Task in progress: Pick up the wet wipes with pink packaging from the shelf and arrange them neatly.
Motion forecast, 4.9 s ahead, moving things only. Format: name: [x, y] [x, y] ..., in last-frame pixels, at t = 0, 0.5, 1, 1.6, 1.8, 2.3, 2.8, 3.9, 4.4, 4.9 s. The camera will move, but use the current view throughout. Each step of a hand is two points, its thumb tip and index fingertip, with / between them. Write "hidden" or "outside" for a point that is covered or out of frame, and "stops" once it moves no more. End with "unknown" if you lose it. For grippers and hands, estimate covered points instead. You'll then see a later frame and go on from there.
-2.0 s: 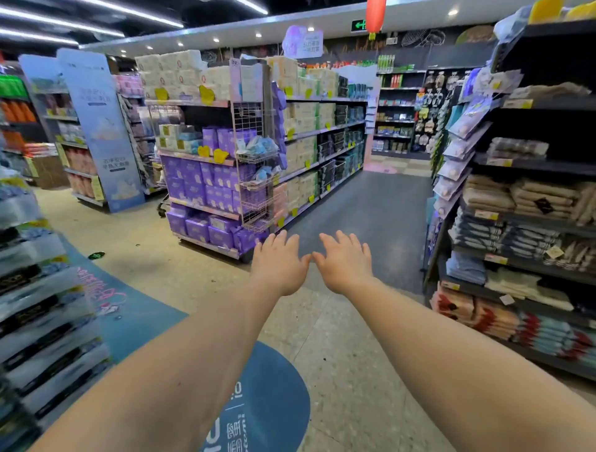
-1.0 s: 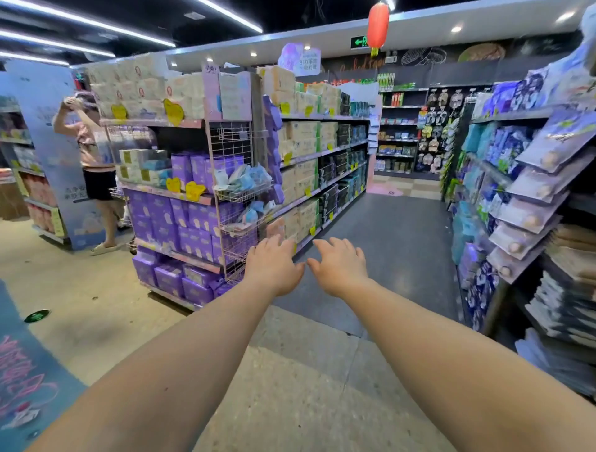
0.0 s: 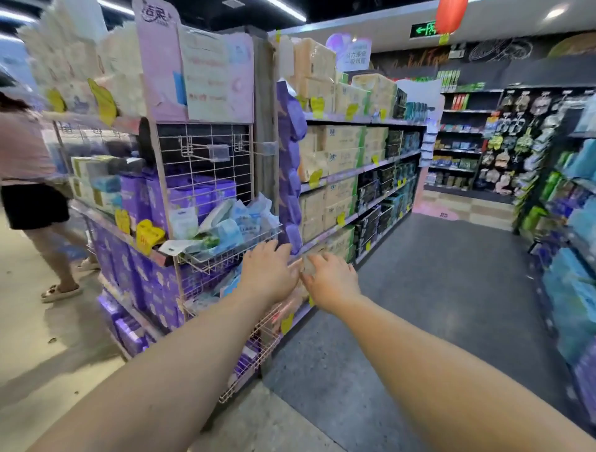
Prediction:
pink wet wipes packs: hidden hidden [270, 215] [257, 217] [256, 215] [253, 214] [252, 207] [251, 193] [249, 200] [255, 194]
pink wet wipes pack: hidden [257, 204] [257, 204] [257, 204] [257, 204] [257, 204] [257, 204] [257, 204] [251, 191] hidden
left hand: [297, 262]/[287, 251] [278, 230]/[265, 221] [266, 215]/[252, 201] [232, 220]/[228, 207] [250, 218]/[234, 201] [259, 217]/[252, 208] [258, 206]/[244, 205] [249, 186]/[247, 192] [249, 196]/[243, 196] [250, 186]/[244, 181]
right hand: [304, 270]/[310, 258] [288, 228]/[288, 220] [277, 216]/[275, 206] [257, 213]/[265, 209] [254, 207]/[260, 205] [247, 202]/[247, 206] [250, 175]/[251, 180] [260, 176]/[259, 175] [260, 181]/[261, 185] [255, 185]/[244, 186]

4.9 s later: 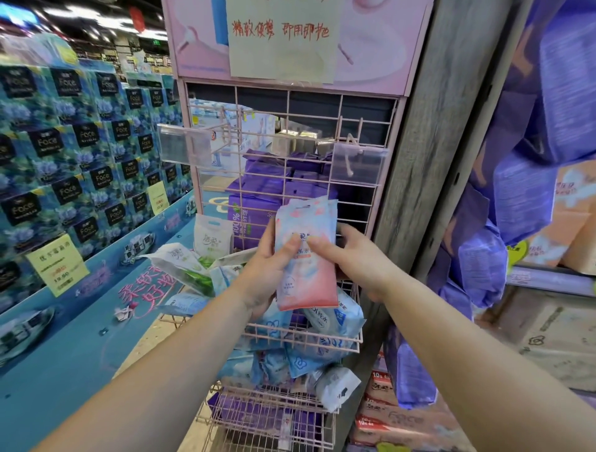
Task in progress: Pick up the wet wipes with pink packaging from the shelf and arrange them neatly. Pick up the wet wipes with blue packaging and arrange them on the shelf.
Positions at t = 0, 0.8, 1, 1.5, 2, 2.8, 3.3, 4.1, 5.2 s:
pink wet wipes packs: [306, 255] [266, 238] [256, 224] [203, 236] [234, 235] [276, 242] [339, 281] [374, 243] [349, 250]
thick blue wet wipes pack: [337, 317] [334, 298] [347, 268] [270, 207] [260, 238] stops
flat blue wet wipes pack: [270, 326] [270, 326] [270, 326] [270, 326] [270, 326] [270, 326] [270, 326] [311, 294] [229, 262]
left hand: [299, 235]/[297, 220] [274, 234]/[265, 230] [261, 218]/[257, 217] [206, 231]/[208, 227] [237, 231]/[235, 224] [278, 240]/[274, 228] [336, 303]/[326, 270] [297, 276]/[303, 272] [214, 266]/[227, 256]
right hand: [307, 237]/[316, 228] [324, 299]/[343, 298] [340, 262]/[353, 263] [278, 226]/[296, 194] [302, 224]/[299, 222] [313, 253]/[317, 253] [334, 277]/[343, 256] [366, 237]/[385, 225] [341, 245]/[356, 232]

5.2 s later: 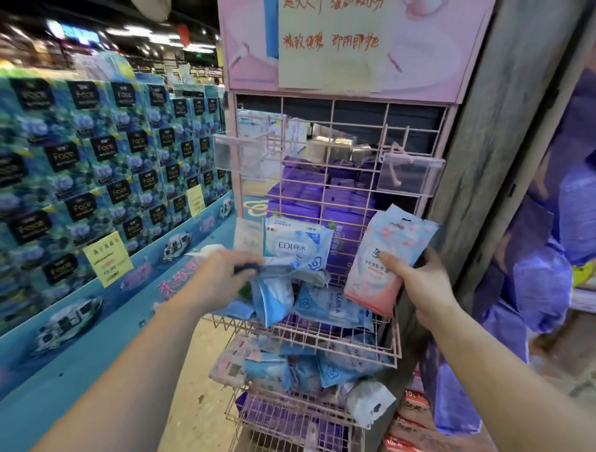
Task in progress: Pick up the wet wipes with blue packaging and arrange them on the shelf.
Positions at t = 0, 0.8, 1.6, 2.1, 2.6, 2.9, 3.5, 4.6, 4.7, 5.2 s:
pink wet wipes packs: [388, 260] [399, 259] [393, 258] [364, 293] [359, 289] [358, 288] [375, 285] hidden hidden [363, 246]
flat blue wet wipes pack: [267, 266] [246, 268] [246, 268] [246, 268] [246, 268] [246, 268] [246, 268] [335, 276] [339, 270] [357, 307]
flat blue wet wipes pack: [333, 307] [351, 310] [329, 282] [340, 292] [326, 289] [328, 289] [340, 289] [367, 261] [370, 247] hidden
left hand: [253, 269]/[265, 260] [335, 323]/[339, 308] [316, 294]/[316, 291] [326, 300]/[331, 301] [316, 288]/[319, 307] [323, 287]/[323, 299] [332, 290]/[330, 305] [319, 302]/[319, 274] [342, 315]/[334, 284] [286, 260]/[287, 255]
right hand: [380, 254]/[396, 242] [390, 255]/[405, 241] [386, 256]/[403, 241] [357, 309]/[370, 286] [348, 298]/[374, 270] [344, 301]/[366, 279] [357, 293]/[388, 282] [349, 274]/[336, 283] [362, 270]/[337, 272] [368, 286]/[367, 284]

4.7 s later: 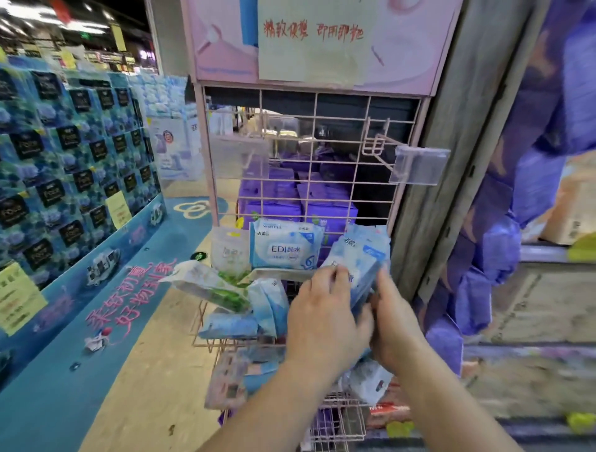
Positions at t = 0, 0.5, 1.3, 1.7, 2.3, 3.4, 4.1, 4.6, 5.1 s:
thick blue wet wipes pack: [287, 245] [287, 245] [287, 245] [287, 245] [287, 245] [287, 245] [282, 232] [286, 338] [232, 378]
flat blue wet wipes pack: [354, 266] [369, 297] [359, 284] [334, 274] [327, 280] [360, 282] [382, 276] [383, 280] [385, 283]
flat blue wet wipes pack: [228, 325] [228, 325] [228, 325] [228, 325] [230, 308] [297, 238] hidden hidden hidden
left hand: [365, 308]/[344, 280] [291, 264]/[288, 258] [256, 230]/[243, 213] [215, 238]/[208, 238] [221, 304]/[227, 300] [308, 227]/[297, 216] [276, 247]/[256, 210] [269, 386]/[263, 331] [222, 380]/[223, 388]
right hand: [371, 261]/[343, 267] [374, 275]/[369, 273] [362, 265]/[359, 265] [343, 258]/[344, 258] [336, 265]/[337, 257] [358, 277]/[362, 269] [376, 273]/[394, 261] [377, 280]/[392, 264] [382, 287]/[392, 273]

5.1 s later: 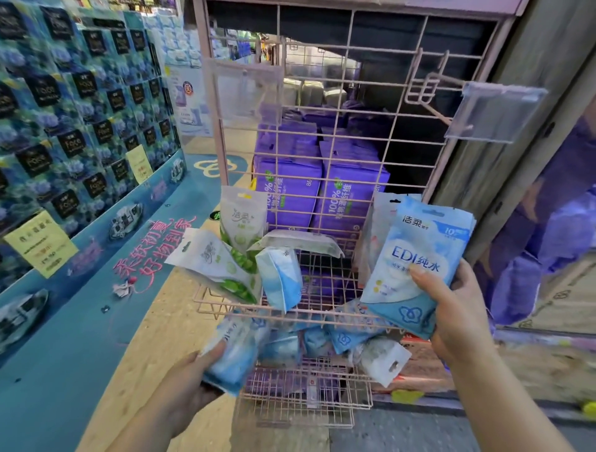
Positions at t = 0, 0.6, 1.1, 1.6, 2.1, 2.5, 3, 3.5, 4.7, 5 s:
thick blue wet wipes pack: [235, 352] [242, 326] stops
flat blue wet wipes pack: [417, 266] [399, 260] [389, 260] [389, 249] [372, 247] [341, 235] [312, 249] [317, 249] [320, 262] [323, 253]
thick blue wet wipes pack: [279, 278] [279, 278] [279, 278] [279, 278] [279, 278] [275, 274] [275, 274] [269, 264] [275, 254] [272, 243]
green and white wipes pack: [298, 242] [298, 242] [311, 244] [252, 200] [236, 264] [221, 240] stops
left hand: [228, 348]/[230, 354] [250, 343]/[253, 349] [308, 243]/[308, 236] [248, 205]/[251, 183] [242, 245]/[238, 216] [281, 271]/[259, 227] [278, 271]/[258, 233] [279, 260]/[250, 228] [283, 249]/[262, 227] [278, 242]/[260, 216]
right hand: [411, 270]/[425, 253] [393, 264]/[409, 246] [382, 262]/[409, 241] [377, 260]/[404, 233] [365, 253]/[387, 233] [333, 247]/[355, 221] [322, 254]/[324, 227] [330, 250]/[328, 226] [315, 264]/[332, 231] [318, 253]/[325, 229]

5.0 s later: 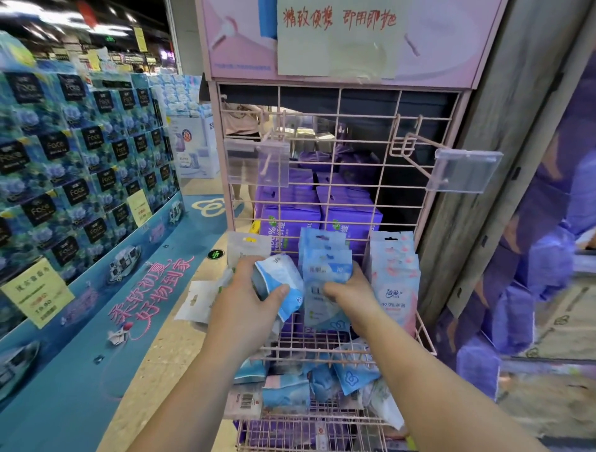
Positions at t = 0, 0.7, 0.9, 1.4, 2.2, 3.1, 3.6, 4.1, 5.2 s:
flat blue wet wipes pack: [326, 291] [322, 294] [322, 299] [322, 312] stops
thick blue wet wipes pack: [279, 285] [283, 299] [277, 305] [268, 377] [271, 428] [317, 439] [354, 405] [350, 383] [350, 383]
flat blue wet wipes pack: [355, 368] [355, 368] [355, 368] [358, 369] [360, 369] [412, 420] [448, 437] [422, 444] [226, 434]
left hand: [284, 283]/[267, 260] [284, 297]/[275, 266] [273, 304]/[267, 270] [239, 388]/[248, 324] [272, 429]/[270, 415] [308, 430]/[309, 433] [348, 405]/[343, 414] [343, 419]/[338, 417] outside/[244, 423]
right hand: [322, 291]/[326, 267] [322, 276]/[336, 259] [321, 281]/[342, 265] [297, 372]/[296, 355] [356, 384]/[360, 380] [399, 446]/[401, 427] outside/[436, 441] outside/[413, 450] [338, 400]/[345, 385]

